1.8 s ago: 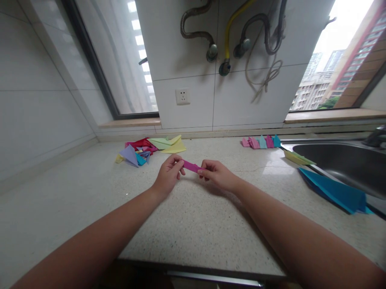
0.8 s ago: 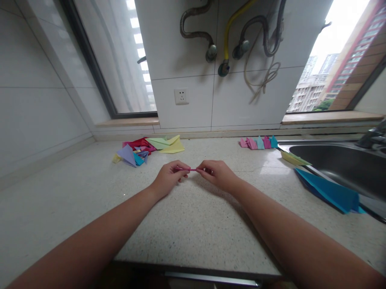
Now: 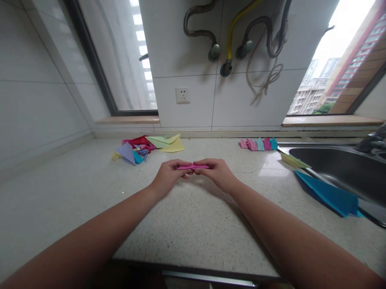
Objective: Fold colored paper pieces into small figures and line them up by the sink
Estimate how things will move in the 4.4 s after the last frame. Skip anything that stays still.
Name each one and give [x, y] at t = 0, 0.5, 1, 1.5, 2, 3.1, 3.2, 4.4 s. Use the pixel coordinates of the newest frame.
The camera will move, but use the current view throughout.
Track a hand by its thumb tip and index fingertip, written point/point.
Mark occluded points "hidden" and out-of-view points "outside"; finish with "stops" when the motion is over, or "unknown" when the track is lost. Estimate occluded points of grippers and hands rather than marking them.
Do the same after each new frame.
left hand: [192, 169]/[192, 165] [192, 169]/[191, 168] [193, 170]/[190, 170] [193, 172]/[191, 169] [193, 168]/[193, 163] [193, 166]/[192, 160] [193, 166]/[192, 160] [190, 163]/[190, 158]

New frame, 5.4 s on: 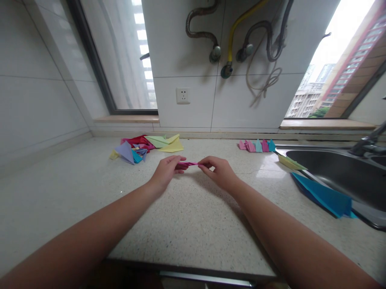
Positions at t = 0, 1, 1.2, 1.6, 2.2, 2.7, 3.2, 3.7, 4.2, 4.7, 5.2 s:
magenta folded paper boat: [188, 164] [191, 165] [190, 166] [215, 146] [285, 160] stops
left hand: [182, 156]/[186, 159] [183, 160]/[183, 160] [180, 158]/[180, 159] [182, 166]/[182, 168] [185, 170]/[184, 174] [185, 170]/[184, 174] [185, 171]/[185, 175] [185, 170]/[185, 175] [185, 170]/[184, 175] [185, 171]/[185, 175] [179, 167]/[181, 168]
right hand: [200, 167]/[198, 166] [204, 168]/[203, 169] [205, 169]/[203, 170] [228, 153]/[227, 155] [295, 164]/[296, 164] [290, 170]/[303, 169] [291, 169]/[303, 168] [297, 161]/[305, 162] [219, 151]/[218, 153] [189, 176]/[187, 171] [190, 176]/[186, 170]

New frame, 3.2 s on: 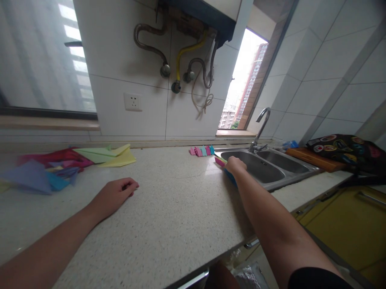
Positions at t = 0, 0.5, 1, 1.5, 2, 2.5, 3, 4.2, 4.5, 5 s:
small lavender folded paper: [64, 169] [64, 169] [64, 169] [64, 169] [64, 169] [64, 169] [64, 171] [84, 162] [111, 162] [139, 182]
left hand: [138, 185]/[138, 189] [138, 184]/[138, 190] [138, 185]/[137, 190] [138, 185]/[138, 190] [131, 182]/[132, 183] [61, 172]/[67, 168] [62, 178]/[70, 173] [85, 176]/[95, 164] [114, 164]/[117, 158] [142, 185]/[141, 173]
right hand: [223, 166]/[229, 164] [226, 159]/[230, 160] [173, 158]/[172, 160] [143, 189]/[140, 185] [144, 190]/[139, 184] [144, 189]/[139, 184] [145, 189]/[139, 184] [144, 189]/[139, 184] [146, 184]/[142, 180] [144, 181]/[144, 179]

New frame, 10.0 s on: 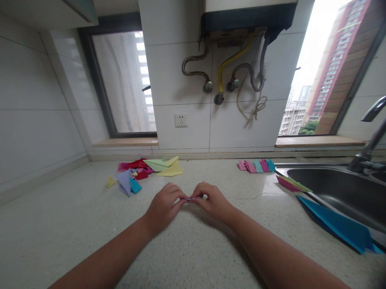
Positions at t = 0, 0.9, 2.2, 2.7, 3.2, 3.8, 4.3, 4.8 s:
left hand: [187, 200]/[189, 201] [185, 193]/[188, 192] [182, 198]/[187, 193] [184, 199]/[186, 196] [186, 200]/[188, 200] [186, 198]/[185, 197] [187, 197]/[187, 194] [187, 196]/[189, 192]
right hand: [193, 199]/[193, 201] [191, 194]/[190, 193] [191, 198]/[188, 195] [192, 197]/[190, 197] [192, 196]/[191, 198] [191, 195]/[191, 196] [192, 195]/[190, 196] [192, 196]/[187, 194]

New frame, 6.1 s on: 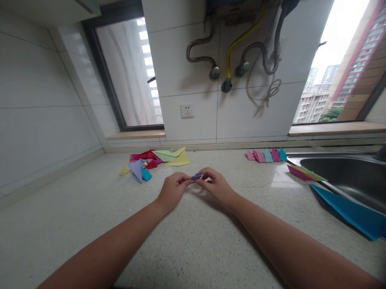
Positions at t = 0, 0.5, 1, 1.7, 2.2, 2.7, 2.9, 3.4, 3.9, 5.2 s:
left hand: [193, 180]/[194, 181] [195, 181]/[195, 182] [194, 179]/[193, 179] [194, 181]/[194, 179] [194, 182]/[193, 177] [197, 184]/[195, 170] [195, 181]/[196, 176] [196, 180]/[196, 179] [193, 176]/[194, 175] [195, 183]/[194, 184]
right hand: [197, 181]/[196, 178] [196, 183]/[198, 186] [197, 180]/[198, 180] [197, 181]/[195, 179] [197, 181]/[196, 181] [198, 177]/[198, 177] [197, 179]/[197, 179] [197, 180]/[197, 182] [197, 180]/[197, 178] [198, 185]/[199, 184]

